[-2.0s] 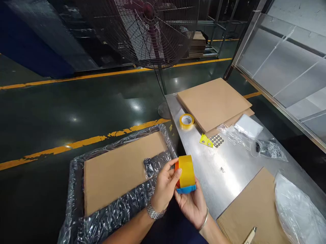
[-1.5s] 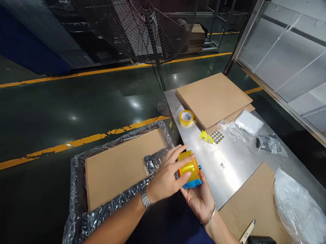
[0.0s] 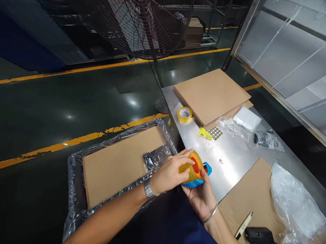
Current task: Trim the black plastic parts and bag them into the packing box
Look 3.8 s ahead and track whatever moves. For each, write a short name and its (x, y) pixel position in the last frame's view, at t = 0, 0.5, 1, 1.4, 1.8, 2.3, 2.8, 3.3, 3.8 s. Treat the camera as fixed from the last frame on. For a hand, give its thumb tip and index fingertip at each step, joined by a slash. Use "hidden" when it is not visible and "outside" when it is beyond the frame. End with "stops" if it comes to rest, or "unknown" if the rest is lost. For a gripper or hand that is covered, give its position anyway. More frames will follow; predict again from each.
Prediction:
blue and orange tape dispenser with yellow tape roll: (194, 169) (194, 170) (194, 171) (195, 171) (195, 172) (195, 173) (194, 174) (194, 176) (196, 176)

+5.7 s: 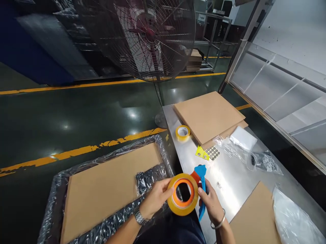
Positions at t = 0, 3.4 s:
blue and orange tape dispenser with yellow tape roll: (187, 193) (167, 189)
left hand: (178, 187)/(182, 178) (155, 183)/(155, 173)
right hand: (199, 189)/(198, 178) (172, 198)/(188, 178)

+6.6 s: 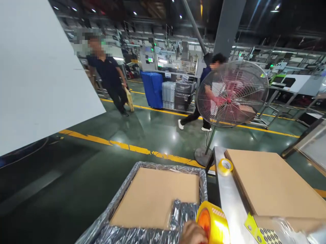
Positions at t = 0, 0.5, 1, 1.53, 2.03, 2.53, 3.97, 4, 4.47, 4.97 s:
blue and orange tape dispenser with yellow tape roll: (213, 227) (204, 223) (196, 220) (199, 223) (201, 224) (203, 228) outside outside outside outside

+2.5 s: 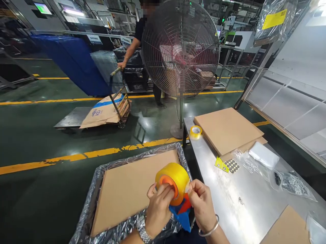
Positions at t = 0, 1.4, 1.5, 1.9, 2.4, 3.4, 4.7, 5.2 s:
blue and orange tape dispenser with yellow tape roll: (175, 190) (174, 213) (174, 214) (176, 226) (173, 211) outside outside outside
left hand: (164, 204)/(178, 196) (176, 233)/(175, 216) (177, 235)/(176, 216) outside/(183, 233) (184, 232)/(180, 212) unknown
right hand: (187, 188)/(188, 196) (183, 215)/(180, 222) (183, 216)/(180, 223) (186, 235)/outside (177, 237)/(168, 234) (134, 241)/(135, 212) outside outside/(150, 240)

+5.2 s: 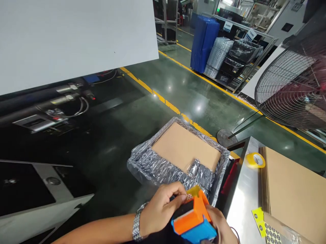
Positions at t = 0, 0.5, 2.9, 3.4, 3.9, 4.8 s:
blue and orange tape dispenser with yellow tape roll: (195, 218) hidden outside hidden hidden hidden
strip of clear tape: hidden (176, 184) hidden hidden (165, 143) (125, 126)
left hand: (188, 195)/(187, 204) (172, 170)/(170, 177) unknown

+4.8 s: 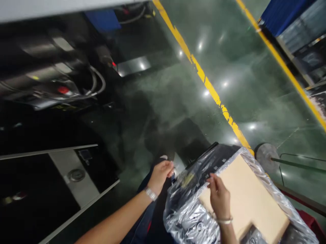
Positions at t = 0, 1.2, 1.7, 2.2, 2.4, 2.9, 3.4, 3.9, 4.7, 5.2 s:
strip of clear tape: (176, 172) (190, 165) (188, 170) (187, 169) (187, 169) (187, 169) (190, 170) (193, 171) stops
left hand: (175, 164)/(172, 170) (190, 164)/(191, 166) (188, 166)/(189, 168) (186, 166)/(187, 168) (186, 166)/(187, 167) (187, 166)/(188, 168) (190, 168)/(191, 170) (194, 172)/(192, 172) (197, 173)/(196, 170) (196, 170)/(196, 170)
right hand: (210, 179)/(208, 174) (197, 178)/(192, 179) (197, 175)/(192, 175) (190, 173)/(189, 176) (190, 173)/(189, 176) (190, 174)/(191, 176) (192, 174)/(194, 180) (195, 173)/(196, 176) (196, 174)/(195, 173) (195, 174)/(194, 175)

